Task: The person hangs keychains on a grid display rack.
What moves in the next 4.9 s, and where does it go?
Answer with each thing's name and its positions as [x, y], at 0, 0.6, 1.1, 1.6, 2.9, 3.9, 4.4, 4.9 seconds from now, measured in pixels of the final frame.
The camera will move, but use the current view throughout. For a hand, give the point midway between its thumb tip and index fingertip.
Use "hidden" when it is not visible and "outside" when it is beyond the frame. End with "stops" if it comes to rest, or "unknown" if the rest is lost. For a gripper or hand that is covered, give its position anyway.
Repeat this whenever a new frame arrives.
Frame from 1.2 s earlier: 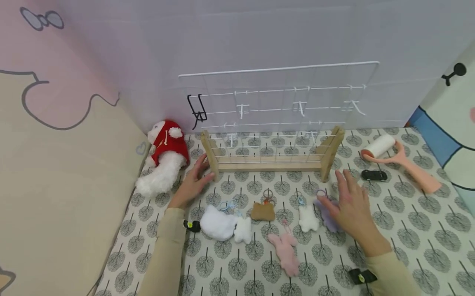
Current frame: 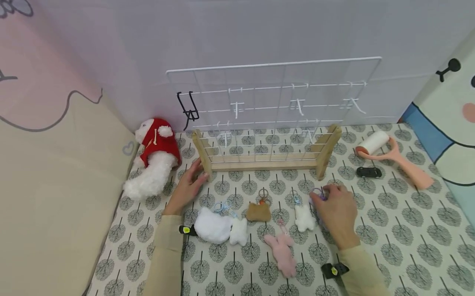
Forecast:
purple plush keychain: [318, 212] [317, 206] [321, 215] [323, 207] [343, 134] [340, 130] stops
right hand: [317, 192] [317, 194] [315, 194] [328, 184] [371, 113] [358, 126] [329, 155] [303, 179]

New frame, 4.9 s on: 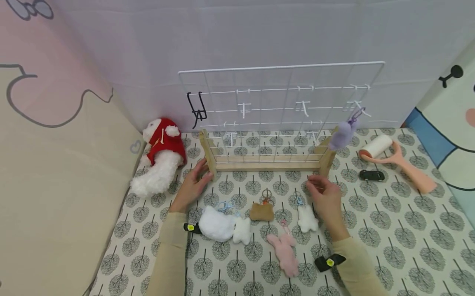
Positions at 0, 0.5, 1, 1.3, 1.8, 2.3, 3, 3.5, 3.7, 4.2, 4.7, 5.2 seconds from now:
small white plush keychain: [307, 218] [307, 218] [307, 218] [304, 219] [304, 219] [299, 195] [306, 161] [307, 162] [305, 155] stops
right hand: [306, 180] [295, 190] [295, 192] [295, 192] [295, 193] [303, 176] [321, 143] [317, 142] [316, 145] [307, 164] [292, 190] [280, 207]

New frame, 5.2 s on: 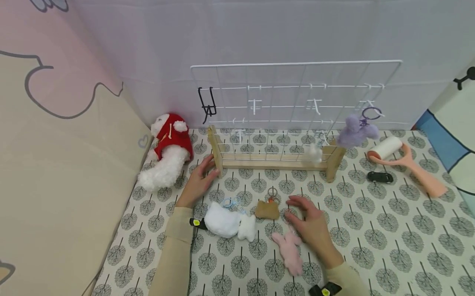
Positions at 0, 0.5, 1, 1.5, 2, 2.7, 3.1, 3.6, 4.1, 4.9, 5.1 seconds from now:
pink bunny keychain: [289, 250] [289, 250] [289, 250] [289, 250] [289, 250] [289, 250] [289, 250] [289, 250] [291, 243] [306, 167] [301, 143]
right hand: [286, 205] [285, 216] [285, 215] [285, 215] [284, 216] [286, 217] [286, 218] [285, 219] [288, 207] [311, 142] [318, 123]

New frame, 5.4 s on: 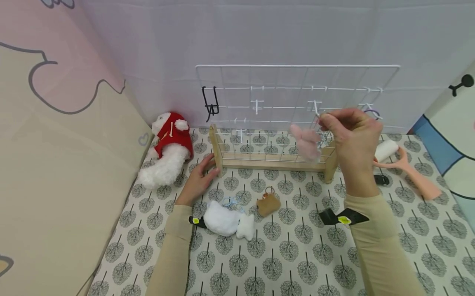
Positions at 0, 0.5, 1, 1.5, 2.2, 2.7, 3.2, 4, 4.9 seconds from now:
right hand: [323, 114] [327, 113] [324, 114] [318, 119] [321, 118] [318, 118] [314, 134] [274, 178] [269, 189]

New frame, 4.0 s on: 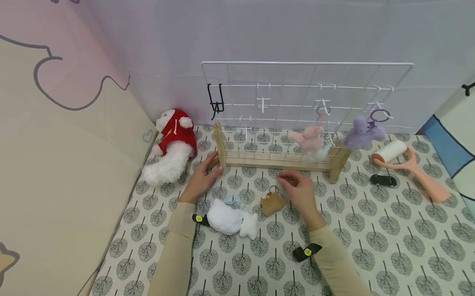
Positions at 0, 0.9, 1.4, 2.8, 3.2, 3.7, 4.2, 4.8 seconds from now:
brown plush keychain: [272, 204] [272, 204] [271, 204] [267, 206] [267, 206] [273, 192] [264, 166] [261, 136]
right hand: [278, 178] [273, 188] [272, 188] [272, 193] [273, 192] [274, 180] [272, 153] [270, 120]

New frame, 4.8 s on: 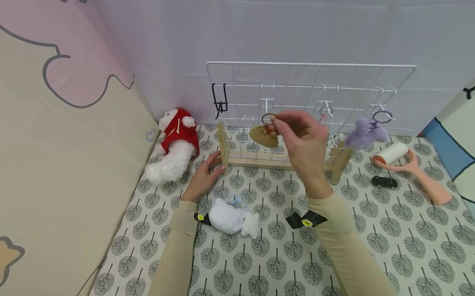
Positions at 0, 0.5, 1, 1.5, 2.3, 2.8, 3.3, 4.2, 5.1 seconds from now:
small white plush keychain: [251, 225] [251, 225] [251, 225] [251, 225] [251, 225] [251, 225] [251, 225] [251, 229] [253, 215]
right hand: [273, 120] [273, 114] [273, 128] [258, 162] [242, 198] [240, 204] [241, 203] [243, 205] [246, 187]

